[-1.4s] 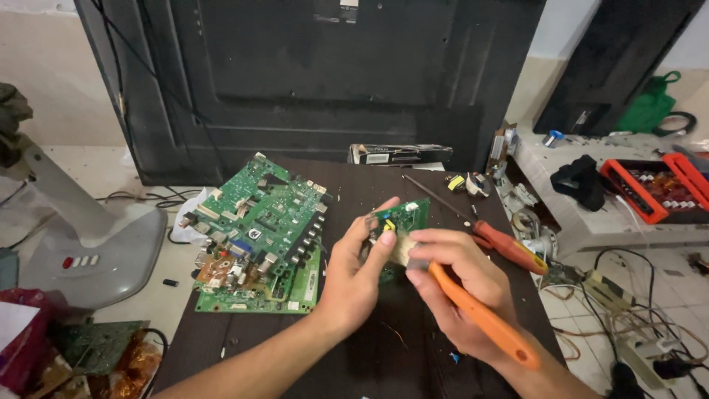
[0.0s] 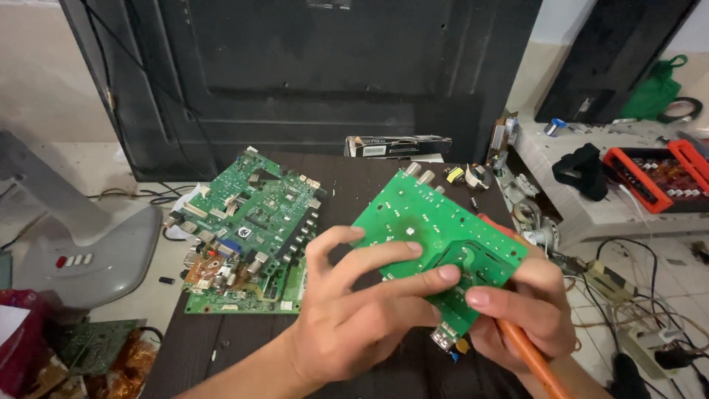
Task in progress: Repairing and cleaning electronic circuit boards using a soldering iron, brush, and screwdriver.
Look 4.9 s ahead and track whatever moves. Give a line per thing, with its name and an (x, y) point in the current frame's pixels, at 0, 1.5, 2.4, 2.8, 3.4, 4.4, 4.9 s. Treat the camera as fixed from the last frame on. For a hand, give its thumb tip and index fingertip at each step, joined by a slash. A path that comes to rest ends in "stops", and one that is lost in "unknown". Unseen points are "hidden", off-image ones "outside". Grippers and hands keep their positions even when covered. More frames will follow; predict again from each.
small green circuit board: (438, 249) (444, 242) (451, 240) (425, 229) (418, 253) (411, 254) (418, 246)
orange-handled paintbrush: (515, 338) (517, 355) (580, 319) (577, 278) (473, 241) (468, 247) (513, 260)
left hand: (436, 309)/(441, 307) (432, 312)/(431, 327) (416, 304)/(396, 186) (399, 267)/(377, 170) (394, 250)/(403, 221) (389, 246)/(399, 234) (382, 231)/(396, 218)
right hand: (459, 300)/(477, 299) (458, 323)/(481, 316) (515, 266)/(518, 251) (518, 240)/(521, 198) (424, 253)/(457, 266) (425, 252)/(460, 275) (449, 238)/(459, 250)

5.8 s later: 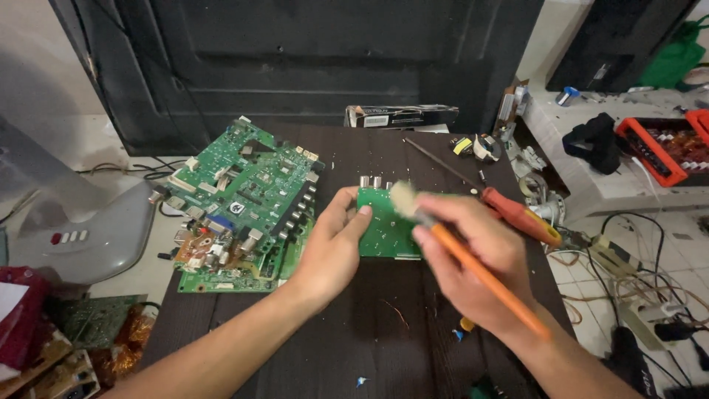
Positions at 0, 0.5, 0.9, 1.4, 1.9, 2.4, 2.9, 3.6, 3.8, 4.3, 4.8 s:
small green circuit board: (399, 225) (406, 218) (403, 224) (420, 221) (413, 227) (411, 224) (414, 214) (415, 218) (416, 213) (415, 210) (396, 216)
orange-handled paintbrush: (463, 255) (462, 261) (492, 248) (483, 242) (510, 240) (494, 246) (478, 243) (469, 248) (475, 251) (429, 295) (462, 249)
left hand: (365, 211)/(381, 196) (366, 210)/(379, 196) (372, 213)/(386, 202) (380, 221)/(386, 207) (380, 224)/(388, 213) (380, 221)/(387, 210) (377, 219)/(380, 206) (382, 216)/(376, 202) (382, 217)/(377, 200) (374, 219)/(379, 205) (366, 212)/(371, 198)
right hand: (427, 230)/(428, 196) (406, 254)/(402, 226) (427, 235)/(427, 212) (431, 231)/(426, 233) (450, 221)/(445, 206) (433, 234)/(426, 225) (427, 234)/(425, 222) (420, 247)/(409, 245) (425, 228)/(418, 212) (394, 274)/(386, 250) (416, 241)/(406, 223)

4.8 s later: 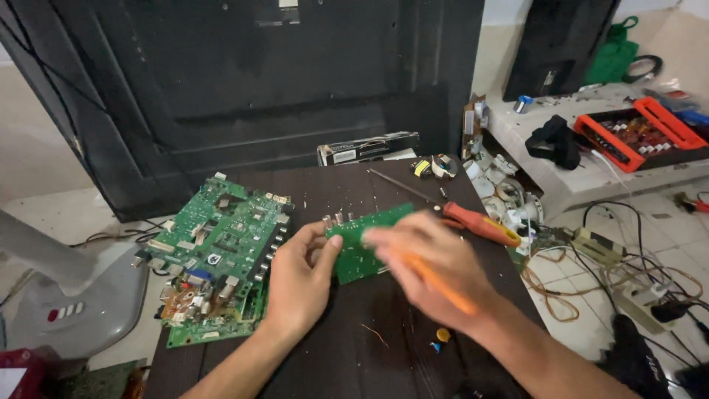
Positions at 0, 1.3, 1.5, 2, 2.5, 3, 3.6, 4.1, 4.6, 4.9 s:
small green circuit board: (366, 244) (374, 238) (362, 232) (344, 265) (368, 156) (338, 189) (309, 193) stops
orange-handled paintbrush: (419, 267) (462, 216) (422, 225) (387, 280) (415, 190) (373, 179) (447, 225) (450, 185) (430, 199) (392, 227)
large green circuit board with cutouts: (222, 236) (222, 236) (222, 236) (222, 236) (236, 226) (231, 226) (312, 94) (320, 194) (323, 206) (328, 210)
left hand: (337, 243)/(341, 230) (335, 244)/(339, 223) (319, 229)/(330, 206) (307, 215)/(276, 171) (305, 262)/(236, 202) (307, 255)/(237, 212) (339, 140)/(325, 95) (234, 185)/(337, 158) (254, 199)/(334, 178) (260, 207)/(335, 193)
right hand: (378, 266)/(366, 250) (427, 217)/(418, 195) (407, 231)/(392, 215) (381, 277)/(378, 265) (407, 195)/(402, 185) (382, 199)/(376, 194) (394, 202)/(387, 172) (437, 159)/(411, 153) (411, 176)/(387, 174) (367, 199)/(358, 174)

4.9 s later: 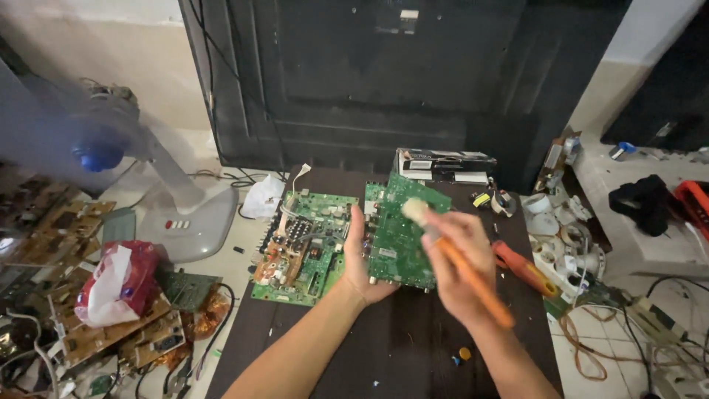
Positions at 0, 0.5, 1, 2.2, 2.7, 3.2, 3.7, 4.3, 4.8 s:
orange-handled paintbrush: (454, 258) (446, 276) (440, 295) (441, 347) (453, 357) (459, 359) (531, 301) (515, 329) (517, 389)
large green circuit board with cutouts: (404, 233) (419, 225) (424, 244) (425, 283) (429, 380) (447, 369) (446, 292) (421, 307) (420, 310)
left hand: (344, 206)/(408, 206) (375, 208)/(426, 207) (375, 200)/(431, 204) (376, 195)/(431, 199) (374, 224)/(426, 237) (378, 227)/(429, 234) (388, 209)/(431, 207) (422, 252)/(446, 272) (424, 263)/(451, 284)
right hand: (438, 228)/(436, 203) (424, 261)/(416, 235) (405, 271)/(399, 256) (406, 322)/(399, 303) (419, 327)/(413, 318) (423, 333)/(418, 321) (477, 277)/(475, 252) (460, 312)/(455, 288) (466, 390)/(462, 365)

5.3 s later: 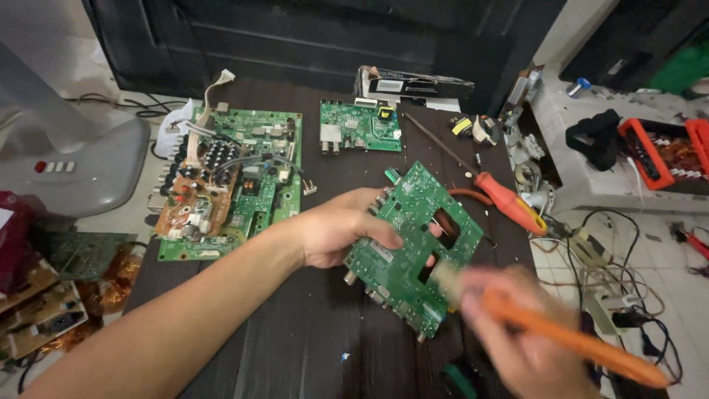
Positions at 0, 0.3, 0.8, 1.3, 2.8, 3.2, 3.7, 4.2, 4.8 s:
orange-handled paintbrush: (532, 321) (540, 295) (493, 362) (501, 265) (457, 281) (456, 269) (457, 264) (445, 278) (437, 273)
large green circuit board with cutouts: (414, 249) (415, 253) (416, 253) (415, 253) (390, 140) (358, 139) (360, 138) (355, 132) (345, 144)
left hand: (390, 246)/(432, 227) (390, 250)/(430, 228) (389, 250)/(428, 225) (393, 248)/(418, 229) (344, 150)/(404, 87) (360, 145)/(350, 57) (363, 142)/(354, 60) (356, 134)/(344, 53) (337, 121)/(316, 44)
right hand: (479, 290)/(483, 265) (489, 275)/(491, 255) (459, 346)/(440, 320) (450, 270)/(433, 248) (402, 277)/(449, 258) (415, 258)/(445, 230) (404, 263)/(413, 237) (398, 267)/(421, 249) (397, 246)/(413, 239)

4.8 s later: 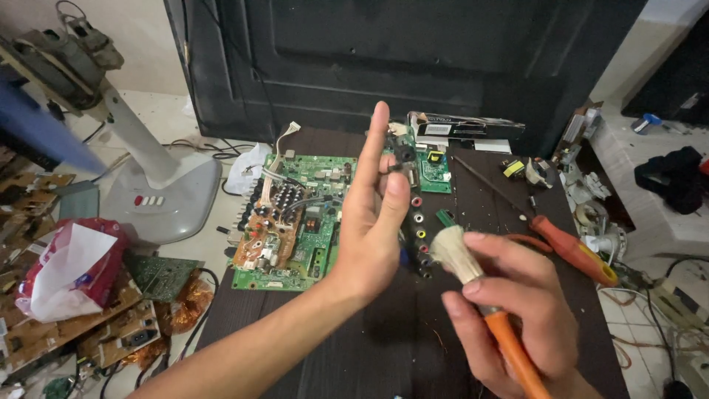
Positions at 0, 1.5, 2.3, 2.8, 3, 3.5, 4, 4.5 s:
orange-handled paintbrush: (501, 327) (529, 335) (517, 330) (546, 303) (529, 330) (572, 321) (579, 318) (568, 324)
large green circuit board with cutouts: (408, 197) (408, 212) (406, 201) (407, 198) (404, 198) (405, 206) (406, 207) (411, 231)
left hand: (402, 179)/(382, 112) (429, 193)/(412, 159) (437, 188)/(410, 151) (410, 167)/(384, 138) (415, 170)/(389, 141) (435, 203)/(415, 174) (448, 212)/(411, 174) (442, 239)/(419, 202)
right hand: (457, 296)/(475, 290) (482, 310)/(513, 297) (471, 280)/(469, 271) (503, 263)/(504, 250) (481, 271)/(487, 266) (489, 296)/(516, 276) (515, 296)/(551, 269) (496, 310)/(522, 288)

